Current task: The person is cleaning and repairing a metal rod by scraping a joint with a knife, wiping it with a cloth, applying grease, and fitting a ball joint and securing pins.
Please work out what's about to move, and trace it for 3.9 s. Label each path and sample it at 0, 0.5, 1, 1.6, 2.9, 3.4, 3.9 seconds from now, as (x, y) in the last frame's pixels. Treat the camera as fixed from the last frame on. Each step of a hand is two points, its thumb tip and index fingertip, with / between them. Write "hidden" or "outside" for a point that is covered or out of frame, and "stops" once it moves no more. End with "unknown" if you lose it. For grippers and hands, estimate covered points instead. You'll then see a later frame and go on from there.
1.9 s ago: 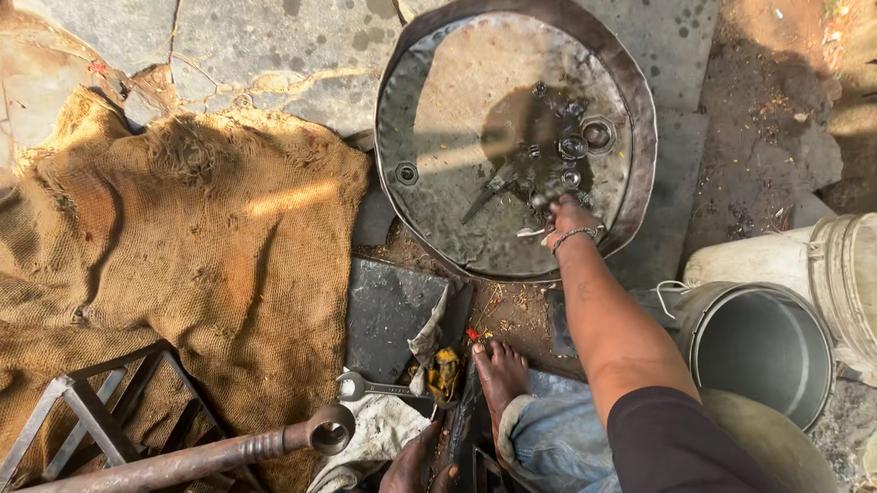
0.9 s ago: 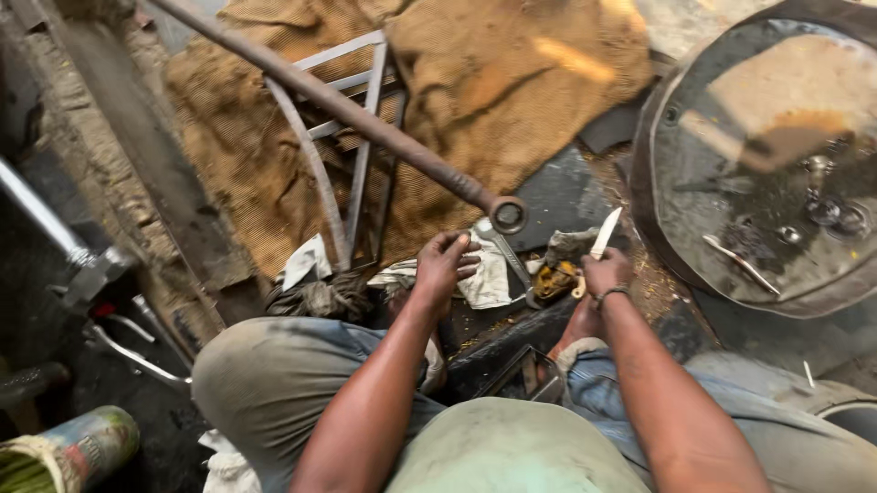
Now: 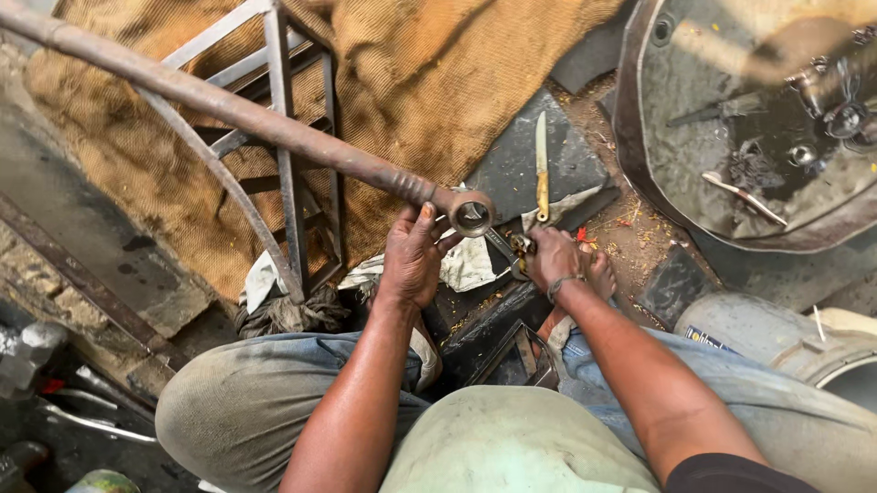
long rusty metal rod with ring end: (240, 112) (240, 112) (240, 112) (263, 130) (249, 124) (258, 126) (274, 122)
small greasy grey rag: (565, 216) (549, 201) (626, 183) (477, 212) (492, 209) (484, 235) (625, 164)
stained yellow rag: (525, 255) (548, 240) (575, 226) (475, 252) stops
left hand: (425, 204)/(438, 195) (388, 222)/(410, 206) (380, 214)/(396, 196) (413, 168)/(418, 168) (417, 153)/(421, 164) (416, 157)/(413, 165) (407, 159)/(415, 150)
right hand: (526, 253)/(532, 232) (583, 220)/(576, 214) (614, 201)/(619, 193) (487, 275)/(470, 253) (495, 279)/(492, 247) (483, 239)/(466, 244) (631, 204)/(636, 213)

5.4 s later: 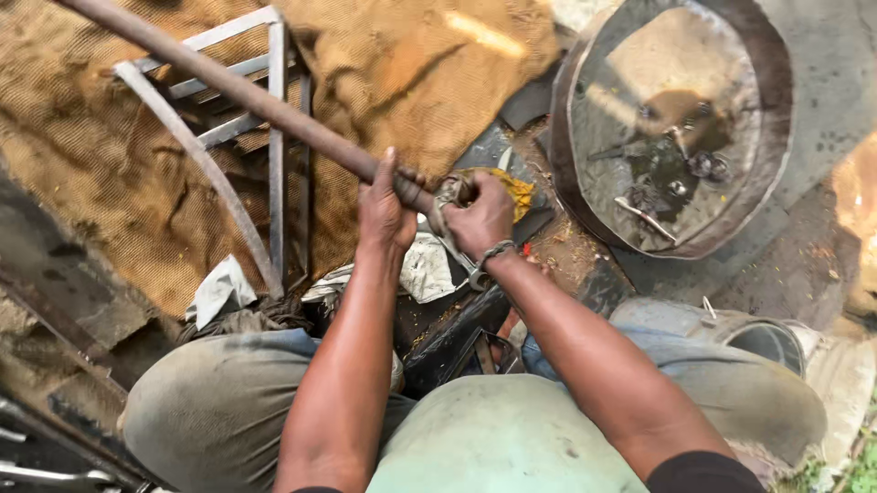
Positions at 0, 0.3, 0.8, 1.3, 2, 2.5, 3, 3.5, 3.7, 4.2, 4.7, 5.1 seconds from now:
long rusty metal rod with ring end: (260, 103) (293, 118) (295, 119) (300, 114) (302, 129) (302, 129) (292, 125) (300, 126) (306, 125) (300, 122) (303, 129) (302, 132)
small greasy grey rag: (452, 203) (515, 213) (467, 194) (447, 250) (446, 219) (442, 232) (483, 227) (445, 241) (446, 224) (442, 243) (488, 214) (433, 227)
right hand: (449, 200)/(465, 193) (512, 217)/(512, 200) (472, 235)/(450, 207) (451, 227)/(457, 238) (467, 237)/(445, 223) (450, 241)/(451, 238) (502, 215)/(478, 222) (445, 250)/(436, 245) (457, 216)/(442, 228) (457, 249)/(442, 244) (492, 230)/(487, 214) (440, 238)/(440, 214)

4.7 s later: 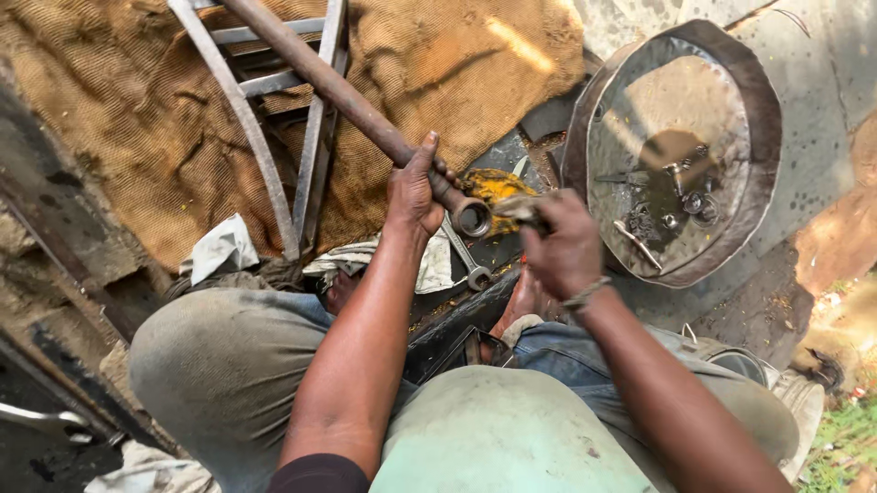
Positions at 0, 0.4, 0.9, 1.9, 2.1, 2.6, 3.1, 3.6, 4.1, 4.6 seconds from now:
small greasy grey rag: (521, 211) (466, 216) (479, 212) (464, 224) (469, 217) (547, 226) (545, 229) (474, 218) (464, 222) (460, 224)
right hand: (522, 228)/(520, 211) (470, 229)/(475, 204) (478, 208)/(498, 206) (486, 237)/(494, 226) (476, 225)/(480, 244) (549, 236)/(531, 232) (551, 224)/(563, 213) (485, 247)/(481, 235) (473, 233)/(460, 225) (478, 249)/(468, 236)

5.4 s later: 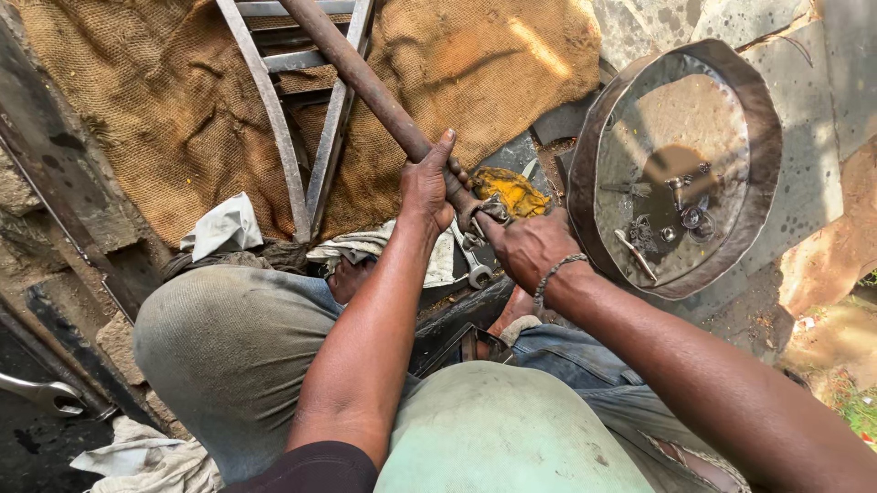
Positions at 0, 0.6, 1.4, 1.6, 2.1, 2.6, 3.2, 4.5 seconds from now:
long rusty metal rod with ring end: (381, 101) (388, 105) (362, 92) (365, 88) (369, 84) (363, 77) (371, 92) (373, 95)
small greasy grey rag: (486, 212) (487, 210) (496, 234) (525, 236) (566, 240) (494, 224) (485, 231) (479, 244)
right hand: (510, 238)/(485, 212) (497, 230)/(489, 208) (526, 243)/(512, 256) (547, 253)/(524, 259) (556, 257)/(555, 244) (486, 264)/(496, 244) (497, 246)/(480, 242) (477, 248)/(476, 264)

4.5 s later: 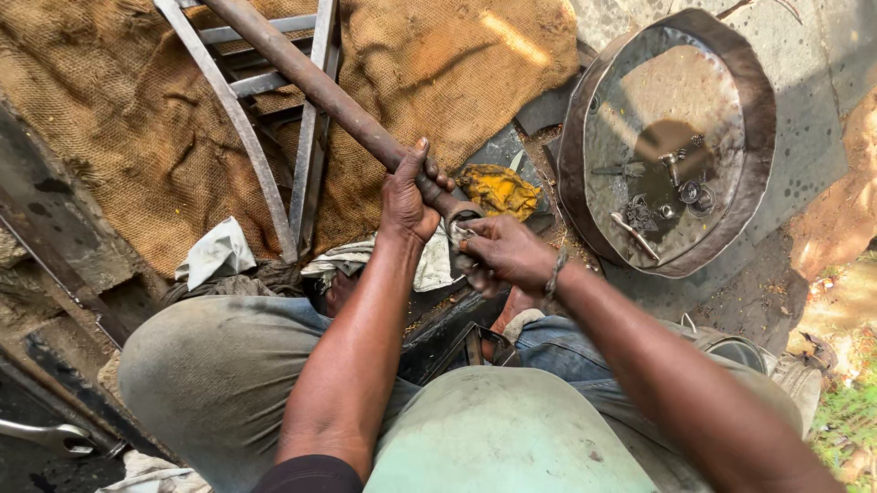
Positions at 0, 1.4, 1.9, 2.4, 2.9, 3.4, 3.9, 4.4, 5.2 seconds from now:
long rusty metal rod with ring end: (336, 103) (348, 114) (348, 110) (332, 100) (329, 95) (339, 99) (333, 99) (323, 97) (288, 79)
small greasy grey rag: (462, 240) (469, 200) (462, 222) (498, 243) (547, 240) (481, 226) (506, 218) (507, 227) (484, 208)
left hand: (421, 142)/(422, 152) (420, 129)/(411, 147) (422, 133)/(414, 149) (411, 133)/(416, 142) (416, 136)/(421, 151) (419, 134)/(424, 149) (410, 143)/(416, 151) (403, 136)/(411, 160) (392, 149)/(391, 160)
right hand: (460, 244)/(461, 259) (499, 240)/(467, 210) (478, 242)/(480, 226) (528, 246)/(504, 251) (569, 241)/(548, 236) (481, 233)/(466, 233) (538, 217)/(517, 199) (513, 232)/(498, 224) (478, 232)/(485, 215)

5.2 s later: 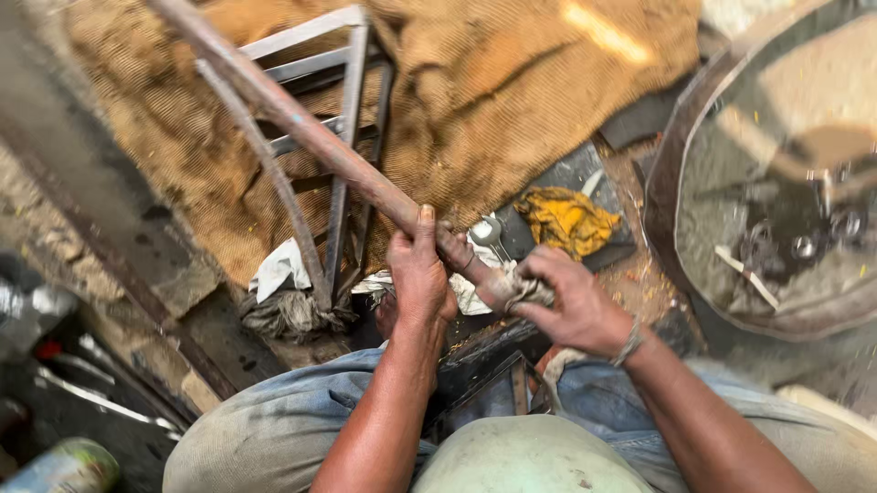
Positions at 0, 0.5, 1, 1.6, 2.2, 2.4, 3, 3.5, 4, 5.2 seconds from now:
long rusty metal rod with ring end: (318, 140) (343, 175) (352, 177) (336, 164) (290, 111) (287, 120) (275, 85) (272, 147) (270, 158) (279, 109)
knife with yellowish handle: (591, 183) (591, 183) (591, 183) (591, 183) (591, 183) (591, 183) (578, 189) (714, 328) (667, 347) (602, 280)
small greasy grey rag: (521, 288) (554, 291) (528, 303) (606, 242) (567, 280) (557, 289) stops
stained yellow rag: (566, 220) (566, 220) (566, 220) (566, 220) (548, 230) (513, 237) (514, 213) stops
left hand: (426, 207)/(430, 212) (425, 207)/(430, 223) (426, 216)/(434, 228) (450, 218)/(451, 231) (462, 223)/(457, 232) (459, 226)/(455, 234) (459, 190)/(459, 204) (457, 235)/(456, 244) (461, 247)/(459, 260) (471, 203)/(471, 217)
right hand: (517, 307)/(527, 287) (562, 265)/(552, 262) (546, 282)/(537, 259) (613, 221)/(619, 221) (558, 246)/(565, 240) (542, 235)/(548, 237) (581, 182)/(597, 164) (673, 287)/(645, 284) (615, 329)/(592, 316) (608, 277)/(599, 255)

